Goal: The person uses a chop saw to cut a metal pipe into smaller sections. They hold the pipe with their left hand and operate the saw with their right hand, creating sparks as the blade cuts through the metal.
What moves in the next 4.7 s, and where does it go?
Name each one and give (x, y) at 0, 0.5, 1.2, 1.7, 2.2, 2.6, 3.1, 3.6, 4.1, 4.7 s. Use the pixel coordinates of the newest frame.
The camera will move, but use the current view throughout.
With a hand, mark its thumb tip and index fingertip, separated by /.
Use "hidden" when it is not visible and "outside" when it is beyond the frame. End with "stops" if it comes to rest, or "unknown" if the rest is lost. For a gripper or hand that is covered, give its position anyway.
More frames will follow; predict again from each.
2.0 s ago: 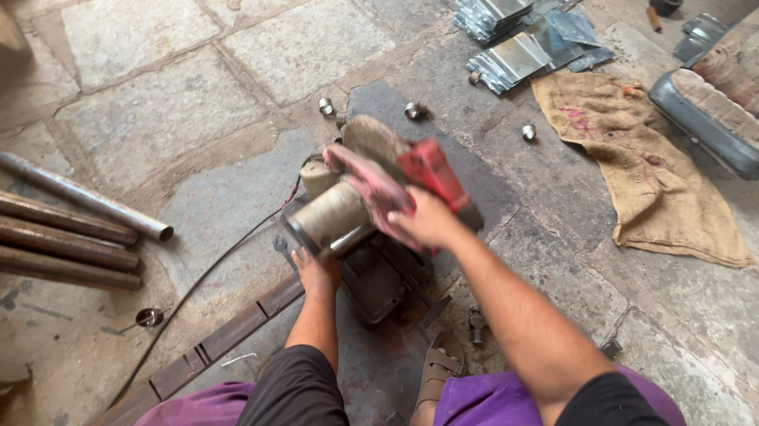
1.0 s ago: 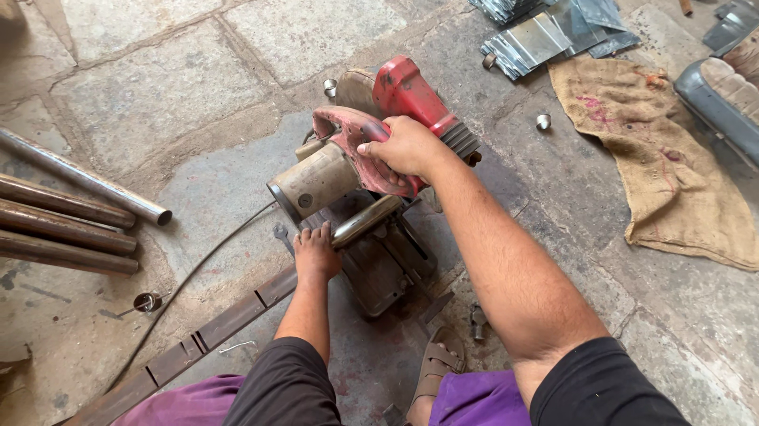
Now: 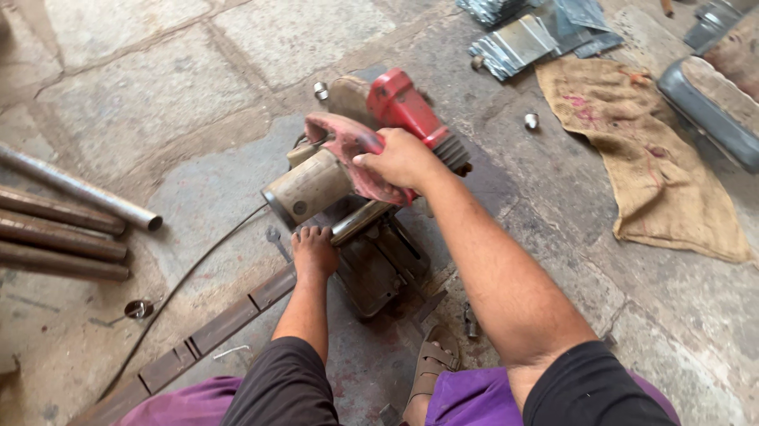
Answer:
red and grey chop saw: (365, 160) (369, 161) (376, 185) (376, 179) (378, 183) (376, 184) (377, 185) (376, 186) (381, 185) (376, 190)
short shiny steel pipe: (359, 221) (356, 221) (348, 225) (343, 224) hidden hidden hidden hidden hidden hidden
left hand: (338, 249)/(328, 231) (339, 248)/(326, 235) (328, 228)/(323, 216) (328, 230)/(326, 220) (333, 235)/(325, 220) (332, 229)/(326, 220) (330, 230)/(328, 222) (328, 229)/(324, 220) (337, 232)/(326, 221) (332, 235)/(320, 222)
right hand: (356, 162)/(366, 152) (358, 163)/(371, 154) (381, 206)/(395, 181) (381, 208)/(396, 184) (384, 212)/(400, 187) (382, 213)/(399, 188) (383, 214)/(398, 189) (383, 216)/(399, 190) (392, 216)/(403, 194) (388, 221)/(399, 198)

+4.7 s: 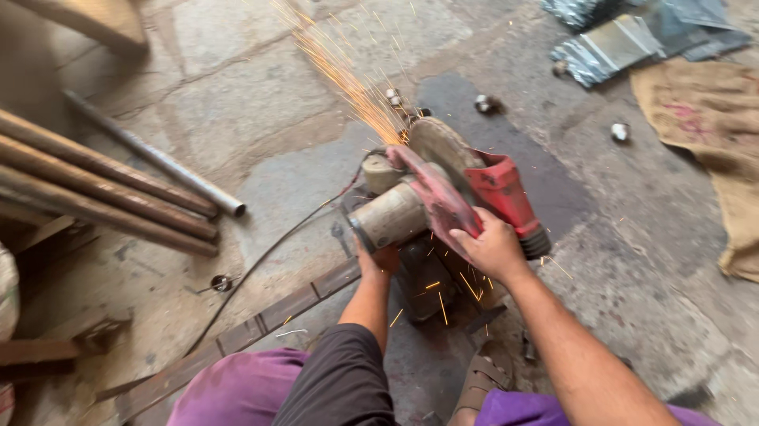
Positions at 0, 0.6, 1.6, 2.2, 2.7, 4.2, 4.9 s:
right hand: (452, 231)/(466, 209) (455, 234)/(470, 212) (456, 235)/(470, 215) (457, 238)/(470, 218) (459, 239)/(473, 219) (457, 243)/(470, 223) (457, 247)/(471, 226)

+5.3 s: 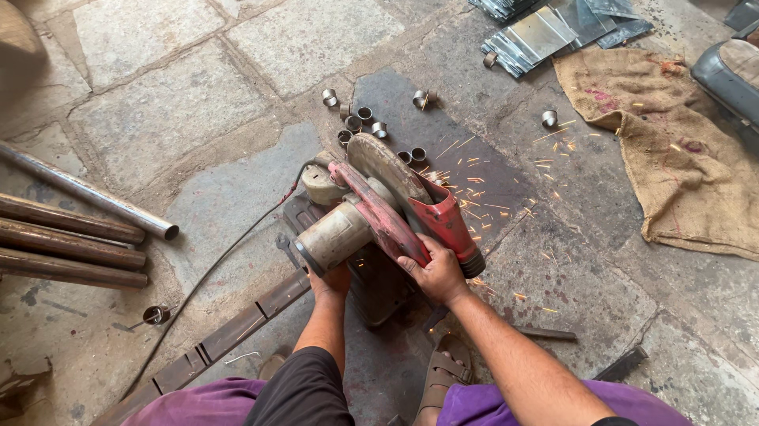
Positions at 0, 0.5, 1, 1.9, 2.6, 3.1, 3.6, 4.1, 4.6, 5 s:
red and grey chop saw: (383, 211) (383, 212) (374, 194) (369, 190) (370, 192) stops
left hand: (346, 246)/(335, 231) (344, 247)/(335, 232) (341, 262)/(335, 248) (343, 268)/(335, 253) (342, 263)/(336, 250) (342, 259)/(338, 249) (347, 262)/(339, 250) (351, 264)/(340, 249) (358, 264)/(341, 247) (413, 302)/(401, 294)
right hand: (399, 259)/(411, 235) (398, 260)/(412, 234) (372, 213)/(389, 194) (360, 205)/(372, 186) (360, 204)/(381, 176) (366, 208)/(381, 188) (366, 209)/(378, 188) (368, 210)/(379, 191) (368, 211)/(379, 194) (362, 208)/(375, 190)

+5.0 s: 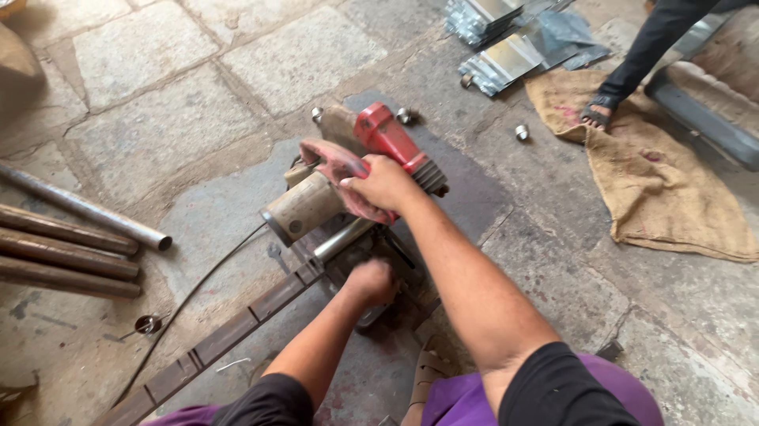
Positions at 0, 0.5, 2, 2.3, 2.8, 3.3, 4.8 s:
red and grey chop saw: (353, 175) (353, 173) (357, 174) (390, 180) (364, 177) (358, 180) (348, 185)
red-handled pliers: hidden hidden outside (391, 163) (247, 245) (221, 319) (296, 286)
left hand: (396, 286)/(386, 280) (382, 298)/(370, 287) (725, 190)/(703, 182) (339, 107)/(359, 124) (244, 229)/(239, 216) (223, 308)/(224, 302) (293, 304)/(295, 290)

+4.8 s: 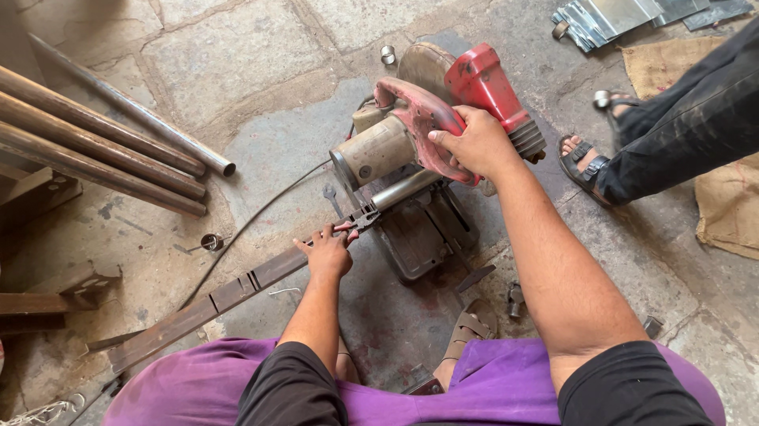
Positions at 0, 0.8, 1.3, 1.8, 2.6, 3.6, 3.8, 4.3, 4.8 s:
red and grey chop saw: (433, 128) (429, 127) (432, 150) (430, 151) (431, 153) stops
left hand: (347, 243)/(350, 230) (357, 234)/(344, 225) stops
right hand: (431, 138)/(440, 126) (430, 142)/(438, 125) (445, 176)/(459, 153) (444, 186)/(462, 160) (446, 189)/(457, 169) (446, 191)/(457, 168) stops

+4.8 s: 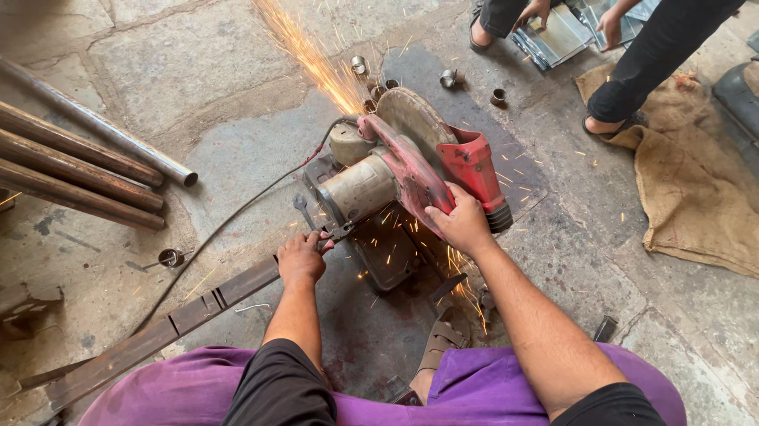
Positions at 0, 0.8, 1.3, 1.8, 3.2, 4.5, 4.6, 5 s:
red and grey chop saw: (412, 170) (411, 169) (407, 108) (406, 107) (406, 106) (407, 152) (408, 155) (407, 159)
red-handled pliers: (328, 237) (329, 237) (329, 231) (338, 224) (334, 231) (338, 226) stops
left hand: (327, 247)/(318, 238) (329, 242)/(317, 233) (331, 240)/(318, 230) (341, 230)/(327, 222) (335, 238)/(324, 229) (341, 233)/(327, 226) stops
right hand: (427, 209)/(435, 185) (428, 212)/(437, 185) (396, 110)/(403, 105) (400, 113)/(404, 105) (392, 109)/(399, 104) (419, 179)/(435, 149) (420, 185)/(438, 154) (420, 193)/(431, 167)

